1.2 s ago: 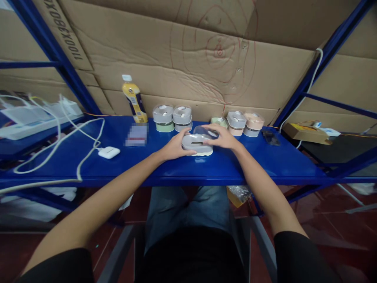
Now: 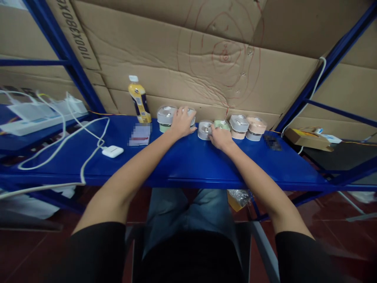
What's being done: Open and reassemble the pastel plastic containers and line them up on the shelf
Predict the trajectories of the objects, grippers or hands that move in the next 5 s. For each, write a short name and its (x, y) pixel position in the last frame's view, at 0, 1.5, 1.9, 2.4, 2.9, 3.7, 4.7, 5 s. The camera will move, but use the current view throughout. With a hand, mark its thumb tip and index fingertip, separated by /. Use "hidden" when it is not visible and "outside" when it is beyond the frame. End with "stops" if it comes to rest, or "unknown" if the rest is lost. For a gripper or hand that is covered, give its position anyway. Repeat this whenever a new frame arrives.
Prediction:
gray plastic container with clear lid: (187, 116) (202, 146) (201, 149) (193, 137) (200, 146) (197, 146) (220, 119) (221, 121)
gray plastic container with clear lid: (188, 127) (188, 127) (188, 127) (188, 127) (188, 127) (188, 127) (187, 126) (183, 136)
left hand: (195, 128)/(195, 113) (203, 161)/(205, 135) (199, 160)/(202, 141) (191, 145)/(190, 141) (199, 159)/(198, 131) (198, 157)/(197, 136) (198, 141)/(196, 126) (194, 143)/(187, 131)
right hand: (210, 137)/(212, 129) (198, 159)/(198, 138) (210, 140)/(212, 129) (220, 135)/(224, 129) (197, 154)/(196, 135) (192, 155)/(193, 136) (209, 116)/(225, 112) (210, 116)/(223, 113)

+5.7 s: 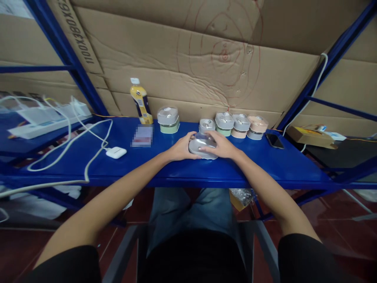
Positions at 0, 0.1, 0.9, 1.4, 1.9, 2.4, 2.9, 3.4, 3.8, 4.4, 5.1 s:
gray plastic container with clear lid: (203, 146) (202, 147) (190, 134) (200, 144) (200, 145) (201, 145) (196, 147) (190, 129) (190, 124) stops
gray plastic container with clear lid: (168, 116) (168, 116) (168, 116) (168, 116) (168, 116) (168, 116) (168, 116) (168, 116) (170, 115) (202, 132) (204, 146)
left hand: (201, 158)/(200, 134) (200, 158)/(202, 138) (190, 141)/(187, 134) (201, 154)/(197, 131) (201, 156)/(197, 132) (201, 158)/(198, 131) (197, 159)/(194, 137) (195, 136)/(184, 126) (179, 117)/(163, 105) (200, 144)/(195, 118) (202, 155)/(205, 146)
right hand: (201, 150)/(202, 133) (207, 144)/(207, 130) (219, 142)/(221, 131) (198, 153)/(194, 135) (198, 151)/(193, 136) (198, 153)/(194, 136) (195, 149)/(196, 134) (203, 136)/(206, 133) (202, 136)/(205, 137) (203, 143)/(209, 119) (220, 133)/(225, 125)

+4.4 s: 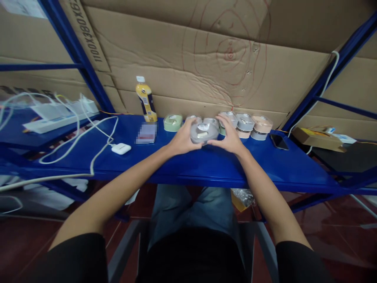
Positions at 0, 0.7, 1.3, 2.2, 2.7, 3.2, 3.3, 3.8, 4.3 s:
gray plastic container with clear lid: (204, 130) (206, 145) (195, 132) (203, 142) (204, 141) (210, 116) stops
green plastic container with clear lid: (173, 123) (173, 123) (173, 123) (173, 123) (173, 123) (173, 123) (173, 123) (176, 122) (195, 121)
left hand: (203, 143)/(198, 117) (203, 154)/(207, 145) (193, 137)/(193, 133) (204, 153)/(203, 129) (202, 153)/(201, 130) (219, 117)/(203, 107) (220, 118)/(206, 109) (185, 122)/(169, 111) (190, 132)/(181, 108)
right hand: (206, 142)/(212, 118) (223, 133)/(227, 125) (223, 133)/(228, 126) (203, 154)/(198, 134) (205, 151)/(204, 131) (234, 118)/(226, 122) (232, 118)/(224, 123) (228, 120)/(221, 124) (216, 130)/(218, 121)

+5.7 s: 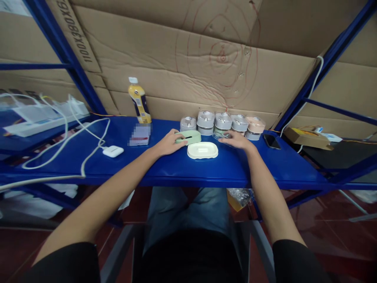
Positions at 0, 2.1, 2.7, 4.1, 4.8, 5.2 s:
gray plastic container with clear lid: (205, 130) (198, 131) (183, 130) stops
gray plastic container with clear lid: (223, 120) (215, 120) (200, 118) stops
gray plastic container with clear lid: (188, 124) (181, 130) (165, 129) stops
gray plastic container with clear lid: (206, 119) (199, 118) (183, 116) stops
green plastic container with clear lid: (188, 138) (181, 118) (165, 116) stops
green plastic container with clear lid: (220, 132) (213, 132) (199, 130) stops
gray plastic container with clear lid: (239, 123) (231, 122) (217, 121) stops
peach plastic container with clear lid: hidden (229, 134) (215, 133) stops
peach plastic container with clear lid: (256, 124) (246, 123) (232, 121) (200, 147) (179, 136) (181, 131)
gray plastic container with clear lid: (253, 135) (244, 135) (228, 133) (231, 129) stops
left hand: (187, 142)/(186, 141) (177, 115)/(175, 116) (161, 112)/(157, 112) (200, 156)/(202, 141) (179, 142)/(177, 140) (182, 141)/(179, 133)
right hand: (217, 140)/(222, 134) (255, 119)/(251, 121) (225, 126)/(241, 118) (215, 141)/(214, 131) (225, 154)/(222, 140) (224, 152)/(223, 138)

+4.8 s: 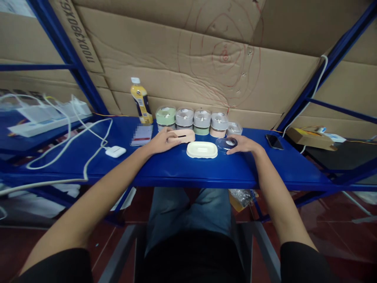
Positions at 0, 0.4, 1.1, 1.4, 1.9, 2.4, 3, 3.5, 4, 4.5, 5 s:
peach plastic container with clear lid: (181, 137) (184, 131) (202, 146) (207, 149) (253, 137) (250, 131) stops
gray plastic container with clear lid: (234, 129) (234, 129) (234, 129) (234, 129) (234, 129) (233, 131) (229, 150) (202, 148) (195, 141) (197, 144) (201, 146)
left hand: (181, 143)/(179, 140) (184, 142)/(181, 133) (201, 160)/(200, 131) (201, 162)/(200, 137) (201, 158)/(201, 143) (200, 158)/(201, 145) (202, 162)/(201, 138) (201, 162)/(200, 134) (194, 149)/(193, 144) (196, 152)/(196, 136) (201, 161)/(198, 131)
right hand: (227, 154)/(223, 140) (226, 152)/(225, 138) (201, 155)/(197, 137) (207, 161)/(205, 139) (249, 135)/(261, 134) (234, 139)/(233, 126) (218, 151)/(224, 137) (200, 157)/(199, 138) (225, 150)/(227, 138) (223, 144)/(225, 130) (198, 155)/(192, 139)

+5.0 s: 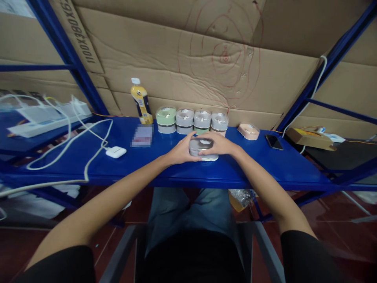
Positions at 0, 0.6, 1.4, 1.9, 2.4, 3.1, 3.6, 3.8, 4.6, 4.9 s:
gray plastic container with clear lid: (219, 121) (219, 121) (219, 121) (219, 121) (222, 116) (202, 146) (198, 140) (187, 139) (202, 147) (202, 148)
gray plastic container with clear lid: (201, 146) (207, 152) (238, 142) (237, 131) stops
left hand: (202, 161)/(198, 132) (204, 163)/(204, 140) (203, 160)/(203, 146) (203, 160)/(203, 149) (201, 152)/(198, 133) (201, 160)/(198, 135) (195, 147)/(194, 144) (188, 143)/(185, 141) (203, 161)/(199, 135) (201, 163)/(199, 136)
right hand: (198, 156)/(192, 140) (213, 163)/(211, 144) (239, 148)/(245, 138) (217, 124)/(229, 120) (222, 122)/(228, 115) (202, 152)/(201, 135) (215, 139)/(215, 129) (216, 143)/(216, 132) (200, 160)/(193, 140) (199, 159)/(194, 140)

